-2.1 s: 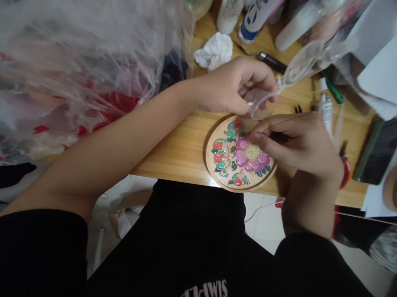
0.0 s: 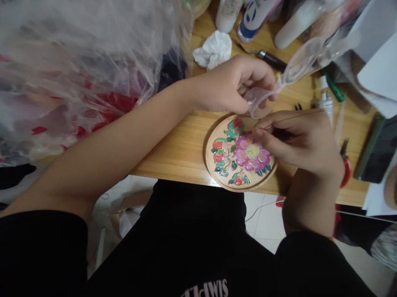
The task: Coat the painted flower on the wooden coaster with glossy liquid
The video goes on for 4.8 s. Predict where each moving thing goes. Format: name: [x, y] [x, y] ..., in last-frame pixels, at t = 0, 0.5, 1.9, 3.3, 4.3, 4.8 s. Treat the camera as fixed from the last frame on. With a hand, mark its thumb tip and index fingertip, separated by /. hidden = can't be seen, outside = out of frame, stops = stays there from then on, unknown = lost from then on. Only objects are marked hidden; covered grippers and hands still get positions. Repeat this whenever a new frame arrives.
thin applicator stick: [288, 120] [281, 123] [324, 93] [338, 80] [278, 122] [279, 121]
left hand: [245, 113]/[269, 96] [252, 115]/[271, 96] [252, 120]/[266, 99] [251, 119]/[266, 100] [255, 113]/[269, 98] [245, 113]/[270, 97]
right hand: [254, 133]/[254, 141] [251, 137]/[261, 150] [295, 94]/[280, 104] [297, 88]/[285, 113] [248, 141]/[257, 150] [247, 142]/[255, 150]

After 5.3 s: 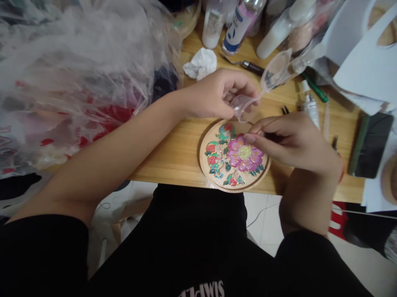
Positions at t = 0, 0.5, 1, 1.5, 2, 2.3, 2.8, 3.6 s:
thin applicator stick: [275, 121] [309, 91] [293, 96] [322, 96] [277, 118] [259, 127] [271, 116] [296, 93]
left hand: [233, 118]/[256, 102] [240, 126]/[254, 103] [239, 125]/[254, 103] [238, 125]/[252, 104] [242, 121]/[252, 104] [241, 114]/[253, 104] [237, 119]/[256, 103] [236, 124]/[255, 104]
right hand: [243, 139]/[257, 148] [274, 97]/[268, 116] [263, 102]/[258, 115] [272, 109]/[269, 129] unknown

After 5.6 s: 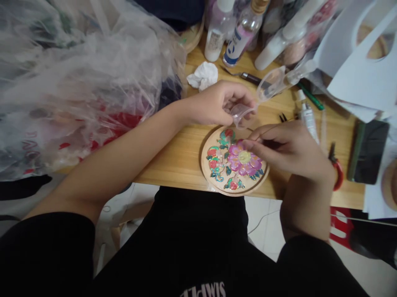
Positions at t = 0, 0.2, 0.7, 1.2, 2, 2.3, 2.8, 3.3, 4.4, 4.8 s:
thin applicator stick: [269, 131] [323, 103] [294, 107] [308, 101] [252, 140] [251, 141] [314, 111] [289, 108] [267, 166] [253, 167]
left hand: [239, 126]/[252, 112] [243, 129]/[252, 113] [242, 131]/[254, 112] [240, 129]/[252, 113] [240, 129]/[251, 114] [236, 126]/[251, 112] [238, 133]/[252, 113] [231, 128]/[251, 111] [237, 126]/[250, 111] [242, 128]/[251, 111]
right hand: [245, 144]/[256, 153] [274, 117]/[276, 134] [262, 109]/[259, 124] [271, 107]/[265, 127] [231, 153]/[246, 164] [230, 153]/[243, 163] [270, 125]/[274, 141] [263, 110]/[259, 122] [245, 162]/[243, 174] [236, 163]/[234, 172]

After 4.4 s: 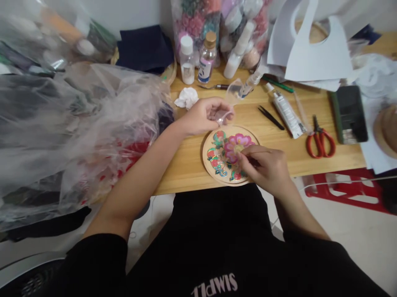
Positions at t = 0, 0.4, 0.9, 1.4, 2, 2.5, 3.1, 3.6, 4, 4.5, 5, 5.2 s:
thin applicator stick: [256, 152] [246, 156] [248, 157] [246, 157] [279, 126] [256, 122] [258, 149] [249, 153] [248, 153] [249, 153] [278, 131] [263, 120]
right hand: [238, 154]/[240, 164] [231, 156]/[233, 165] [232, 156]/[234, 164] [232, 156]/[234, 165] [253, 124]/[251, 139] [239, 117]/[239, 127] [238, 151]/[242, 161] [232, 154]/[235, 163] [232, 155]/[234, 163] [232, 154]/[234, 162] [251, 130]/[250, 142] [246, 118]/[245, 130]

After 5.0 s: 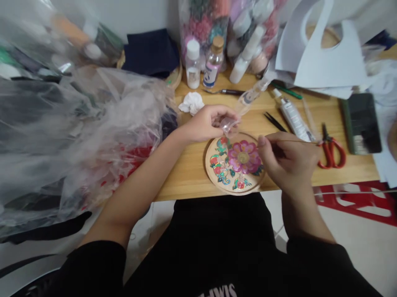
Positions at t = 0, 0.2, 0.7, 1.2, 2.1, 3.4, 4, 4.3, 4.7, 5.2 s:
thin applicator stick: [286, 141] [270, 129] [261, 123] [265, 126] [249, 164] [248, 162] [270, 127] [259, 125] [282, 137] [249, 166]
left hand: [234, 137]/[238, 121] [229, 136]/[239, 121] [224, 135]/[238, 123] [226, 135]/[238, 121] [235, 134]/[237, 121] [230, 135]/[238, 122] [228, 136]/[238, 122] [226, 134]/[238, 121] [231, 137]/[238, 121] [230, 136]/[237, 121]
right hand: [257, 139]/[255, 151] [252, 126]/[251, 137] [245, 123]/[244, 134] [249, 124]/[246, 133] [233, 164]/[235, 170] [233, 163]/[235, 168] [250, 126]/[249, 135] [243, 124]/[243, 132] [253, 138]/[255, 151] [232, 165]/[234, 171]

